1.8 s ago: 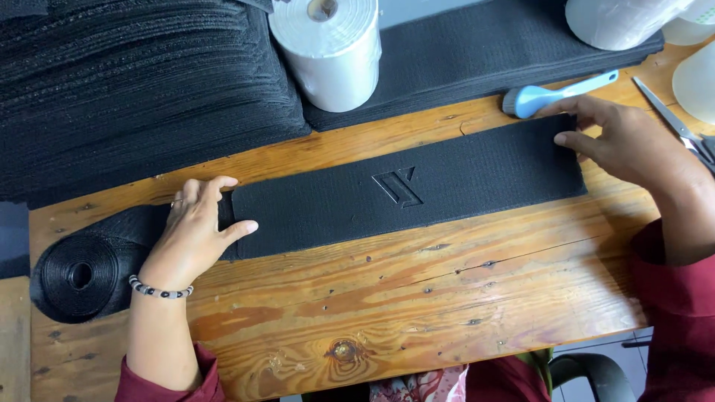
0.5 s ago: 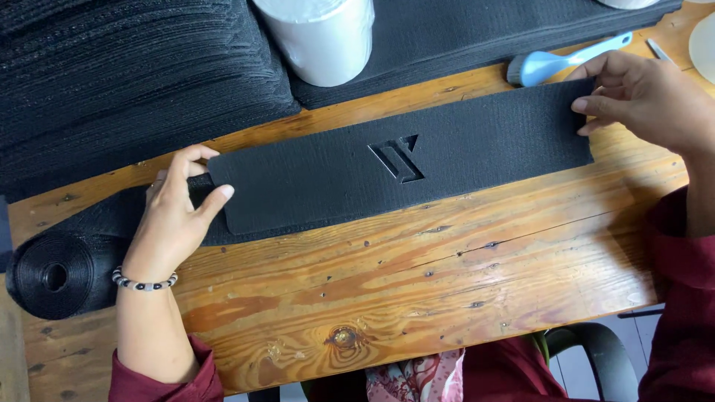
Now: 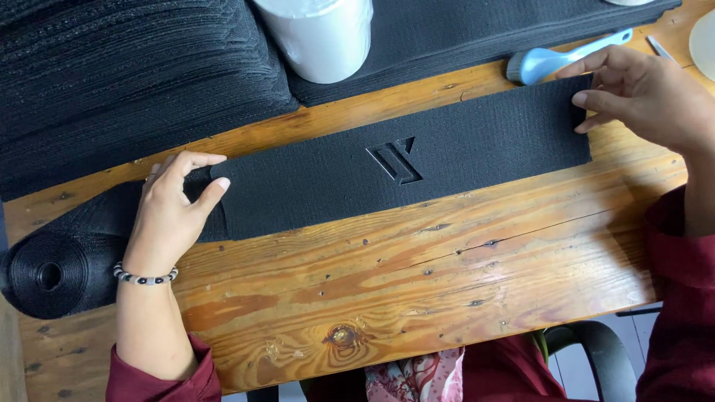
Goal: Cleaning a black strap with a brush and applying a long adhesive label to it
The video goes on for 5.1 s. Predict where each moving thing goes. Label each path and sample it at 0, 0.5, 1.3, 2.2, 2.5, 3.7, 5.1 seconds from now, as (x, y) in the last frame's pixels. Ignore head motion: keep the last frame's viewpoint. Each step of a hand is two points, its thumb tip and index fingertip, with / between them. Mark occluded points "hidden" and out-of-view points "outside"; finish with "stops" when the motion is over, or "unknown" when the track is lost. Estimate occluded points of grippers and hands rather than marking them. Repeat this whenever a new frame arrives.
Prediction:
black strap with embossed logo: (402, 159) (400, 158) (396, 152) (406, 146) (410, 148) (398, 155) (380, 160)
left hand: (222, 183)/(220, 164) (221, 180)/(218, 159) (212, 168)/(213, 150) (212, 164)/(213, 147) (214, 166)/(215, 153) (212, 165)/(215, 152) (196, 166)/(202, 150)
right hand: (576, 98)/(561, 78) (577, 97)/(563, 77) (577, 97)/(578, 79) (589, 80)/(588, 63) (596, 80)/(584, 64) (582, 94)/(584, 75) (556, 107)/(562, 88)

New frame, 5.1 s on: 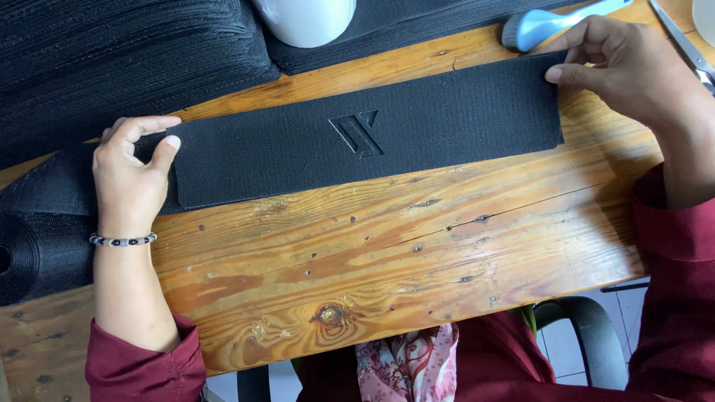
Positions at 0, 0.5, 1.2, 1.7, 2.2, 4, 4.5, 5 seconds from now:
black strap with embossed logo: (366, 133) (366, 133) (366, 134) (365, 133) (364, 135) (440, 133) (458, 143) (461, 147)
left hand: (170, 140)/(174, 123) (169, 140)/(172, 125) (170, 141)/(174, 124) (170, 141)/(174, 123) (170, 141)/(173, 123) (256, 161)/(259, 146) (279, 164)/(280, 151) (284, 164)/(277, 142)
right hand: (551, 76)/(558, 55) (550, 75)/(563, 59) (548, 78)/(543, 52) (549, 74)/(540, 46) (547, 75)/(557, 62) unknown

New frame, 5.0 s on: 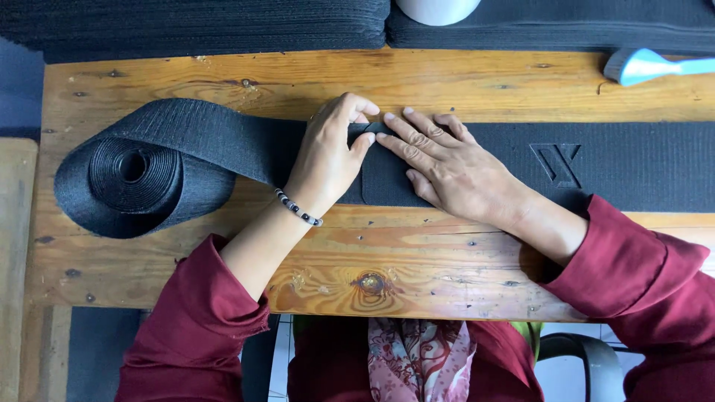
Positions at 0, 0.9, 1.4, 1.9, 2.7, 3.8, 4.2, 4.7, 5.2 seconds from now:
black strap with embossed logo: (556, 165) (560, 165) (561, 162) (566, 161) (563, 153) (482, 133) (459, 138) (478, 82) (474, 95)
roll of black webbing: (134, 172) (78, 168) (70, 154) (100, 181) stops
left hand: (367, 138)/(373, 114) (126, 192)/(53, 160) (166, 161)/(187, 145) (357, 140)/(353, 119) (365, 125)/(357, 128) (296, 110)/(283, 105) (278, 107)/(264, 101) (261, 68)/(233, 62) (267, 72)/(241, 66)
right hand: (409, 175)/(379, 136) (410, 175)/(382, 138) (414, 174)/(385, 138) (410, 171)/(385, 133) (408, 174)/(382, 136) (580, 132)/(588, 78) (604, 147)/(628, 97) (685, 79)/(714, 69) (679, 94)/(706, 69)

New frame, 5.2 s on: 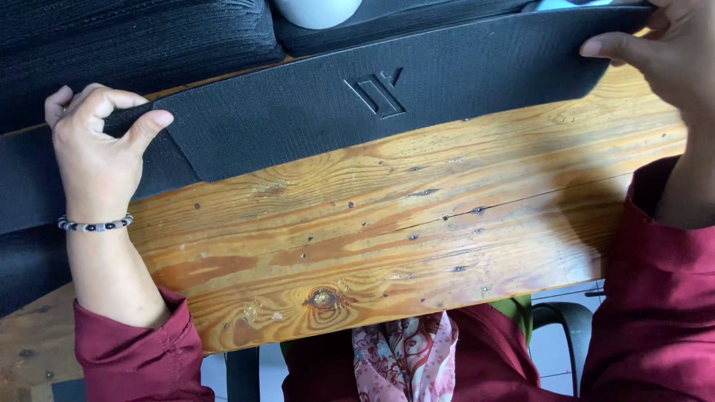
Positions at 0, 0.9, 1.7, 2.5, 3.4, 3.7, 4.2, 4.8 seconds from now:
black strap with embossed logo: (384, 92) (385, 124) (388, 129) (386, 133) (388, 125) stops
left hand: (172, 113)/(141, 114) (193, 130)/(180, 124) (198, 133)/(182, 126) (196, 133)/(179, 125) (197, 129)/(180, 123) (196, 130)/(180, 124) (197, 129)/(181, 123) (195, 127)/(182, 119)
right hand: (584, 47)/(604, 18) (567, 82)/(569, 51) (571, 90)/(577, 58) (572, 84)/(573, 35) (570, 68)/(581, 35) (583, 61)/(590, 30) (583, 61)/(595, 28) (577, 73)/(582, 34)

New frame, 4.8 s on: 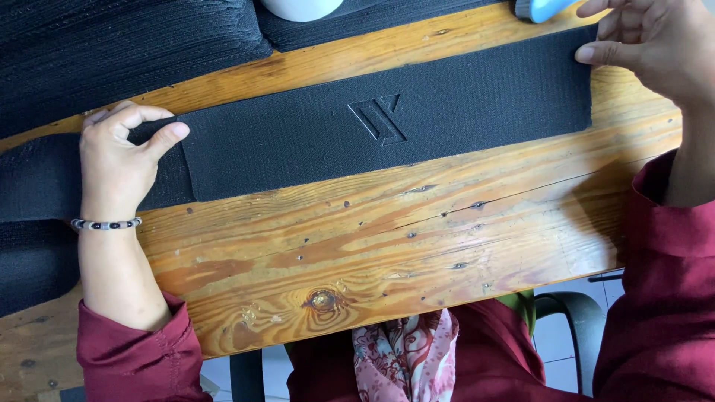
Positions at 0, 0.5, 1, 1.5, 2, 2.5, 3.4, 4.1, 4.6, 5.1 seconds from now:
right hand: (578, 57)/(583, 16) (578, 55)/(591, 22) (582, 55)/(590, 38) (576, 56)/(589, 41) (575, 54)/(588, 41) (583, 46)/(593, 28) (568, 88)/(556, 32) (573, 86)/(564, 37) (572, 79)/(564, 34) (570, 87)/(557, 39)

